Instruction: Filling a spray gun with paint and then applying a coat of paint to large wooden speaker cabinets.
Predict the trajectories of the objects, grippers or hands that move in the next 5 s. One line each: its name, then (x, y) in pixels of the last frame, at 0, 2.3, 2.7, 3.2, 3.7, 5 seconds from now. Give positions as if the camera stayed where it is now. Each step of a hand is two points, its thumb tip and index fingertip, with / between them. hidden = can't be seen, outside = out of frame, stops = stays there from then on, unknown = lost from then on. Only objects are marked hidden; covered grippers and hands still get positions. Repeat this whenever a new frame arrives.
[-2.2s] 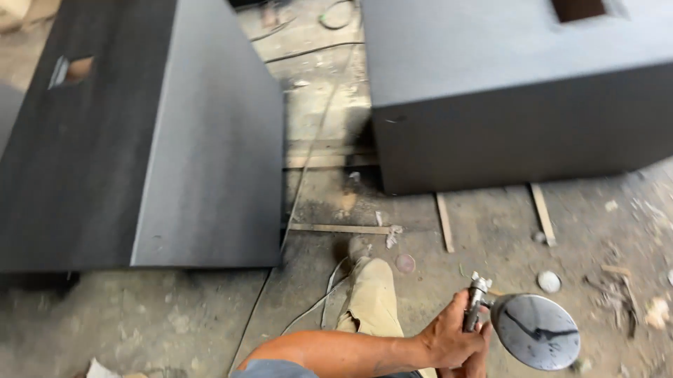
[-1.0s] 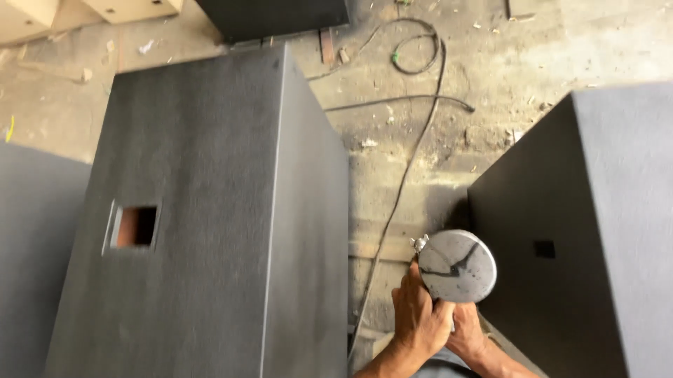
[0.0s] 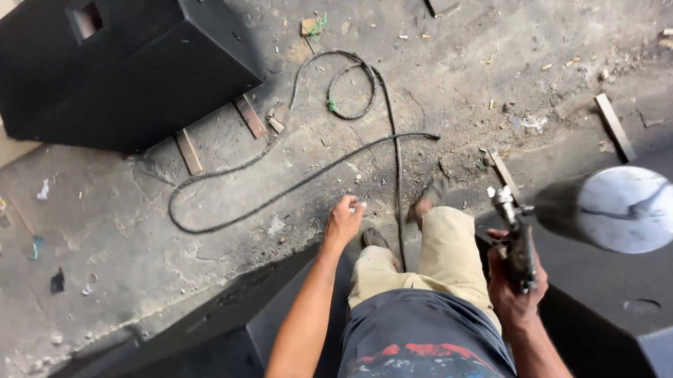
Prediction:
metal spray gun with paint cup: (563, 218) (653, 150) outside outside outside outside
black air hose: (387, 105) outside (449, 20) (426, 124) (543, 150) outside
left hand: (364, 205)/(359, 203) outside outside outside outside outside
right hand: (495, 249)/(497, 242) (571, 152)/(579, 151) outside unknown

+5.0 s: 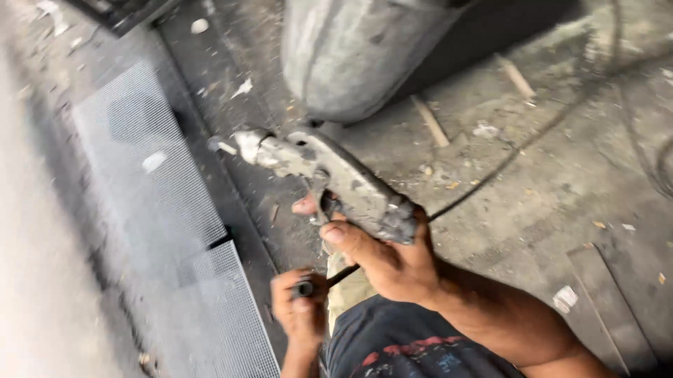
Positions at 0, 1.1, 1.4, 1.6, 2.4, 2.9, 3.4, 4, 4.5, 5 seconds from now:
metal spray gun with paint cup: (326, 110) outside outside outside (183, 24) (276, 110) (301, 128) (293, 94) (279, 50) (284, 55)
black air hose: (505, 163) (178, 173) (197, 118) (220, 88) (235, 46) (326, 94) (262, 121) (282, 105) (272, 83) (279, 91)
left hand: (303, 303)/(308, 279) (105, 244)/(108, 216) (76, 177)/(98, 157) (93, 141)/(123, 146) (153, 72)/(166, 78) (186, 107)/(191, 101) (185, 127)/(192, 101) (198, 135)/(193, 113) (203, 140)/(195, 119) (200, 129)/(195, 114)
right hand: (326, 229)/(306, 206) outside outside outside (153, 45)/(168, 33) (250, 101)/(261, 109) (287, 120)/(290, 124) (274, 92)/(278, 95) (258, 51)/(261, 54) (261, 56)/(272, 61)

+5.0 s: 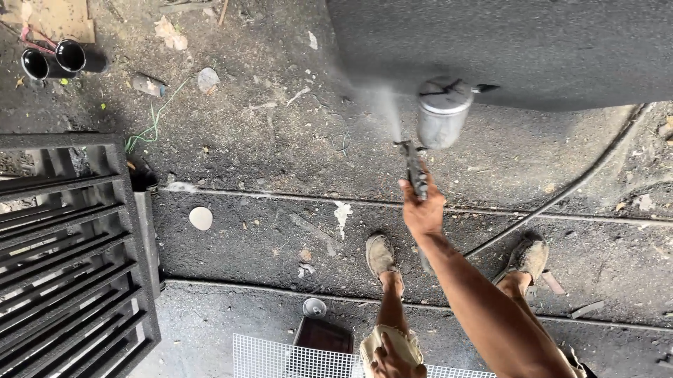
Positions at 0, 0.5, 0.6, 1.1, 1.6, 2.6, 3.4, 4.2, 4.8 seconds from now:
metal spray gun with paint cup: (432, 138) (596, 174) (629, 181) (589, 166) (403, 142) outside (425, 145) outside outside
black air hose: (557, 197) (591, 203) (538, 262) (612, 197) (562, 208) (620, 199) (571, 203) (600, 230) (601, 233)
left hand: (431, 345)/(374, 326) (413, 352)/(373, 330) (417, 347)/(374, 326) (415, 347)/(379, 332) (411, 352)/(377, 330) (411, 343)/(372, 322) (419, 356)/(375, 328) (404, 342)/(372, 325) (417, 341)/(376, 325)
right hand: (403, 181)/(415, 165) (550, 206)/(573, 200) (573, 201)/(599, 201) (546, 213)/(572, 214) (383, 195)/(390, 173) (672, 228)/outside (398, 209)/(409, 185) (608, 255)/(634, 243) (616, 252)/(651, 228)

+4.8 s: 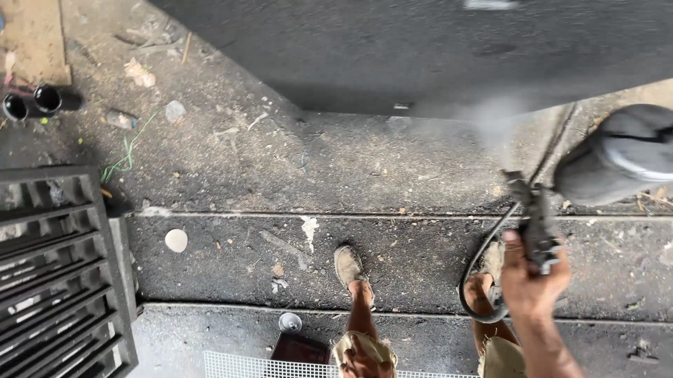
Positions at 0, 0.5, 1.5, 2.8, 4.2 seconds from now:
metal spray gun with paint cup: (576, 184) (320, 157) outside (368, 181) (251, 186)
black air hose: (500, 223) (449, 206) (647, 221) (573, 239) (620, 267)
left hand: (384, 345)/(344, 331) (365, 346)/(340, 332) (315, 367)/(307, 349) (415, 339)/(348, 266) (286, 362)/(280, 286)
right hand: (512, 239)/(536, 215) (307, 227)/(319, 196) outside (330, 282)/(351, 242) (268, 300)/(284, 248)

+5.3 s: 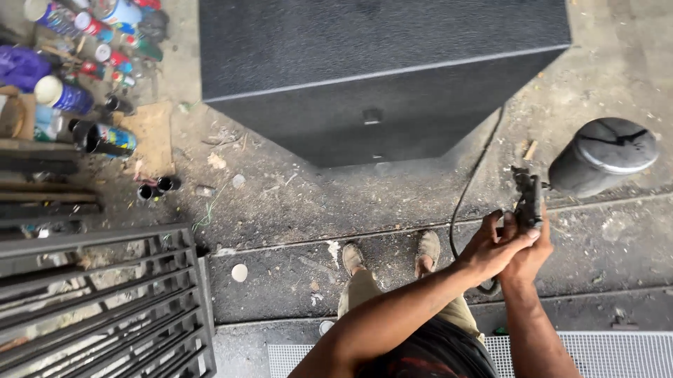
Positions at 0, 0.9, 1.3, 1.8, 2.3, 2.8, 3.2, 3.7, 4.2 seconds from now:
metal spray gun with paint cup: (568, 181) (318, 181) (494, 176) (556, 173) (289, 187) (422, 169) (656, 192) (404, 168) (290, 170)
black air hose: (470, 178) (425, 191) (462, 199) (473, 186) (417, 198) (452, 191) (487, 185) (443, 191) (413, 192)
left hand: (536, 234)/(505, 217) (333, 239)/(319, 223) (488, 245)/(455, 215) (521, 248)/(487, 209) (316, 245)/(299, 225) (423, 242)/(392, 208) (599, 271)/(563, 218) (408, 254)/(381, 205) (321, 240)/(301, 208)
right hand: (514, 218)/(533, 202) (323, 236)/(327, 212) (454, 228)/(474, 205) (500, 220)/(523, 195) (302, 242)/(304, 215) (394, 227)/(405, 208) (577, 225)/(595, 205) (385, 232)/(399, 200) (306, 236)/(308, 208)

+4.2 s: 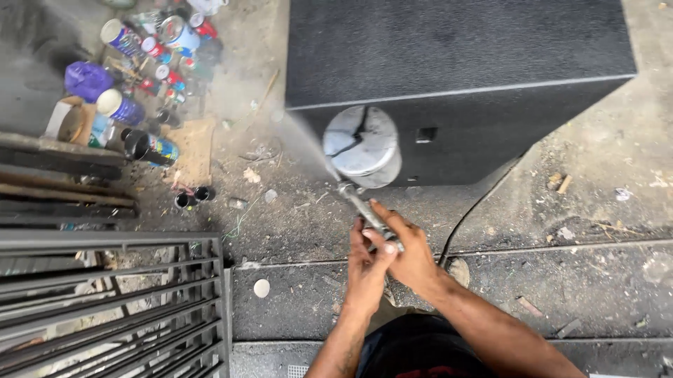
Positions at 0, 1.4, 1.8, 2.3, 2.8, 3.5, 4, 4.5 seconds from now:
metal spray gun with paint cup: (363, 174) (325, 159) (484, 141) outside outside outside outside outside
black air hose: (478, 202) (465, 211) (546, 177) (649, 144) outside outside outside outside
left hand: (397, 237)/(366, 211) (374, 235)/(352, 205) (492, 248)/(472, 203) outside outside outside outside outside
right hand: (370, 238)/(374, 211) (345, 219)/(344, 187) (466, 213)/(482, 180) outside outside outside outside outside

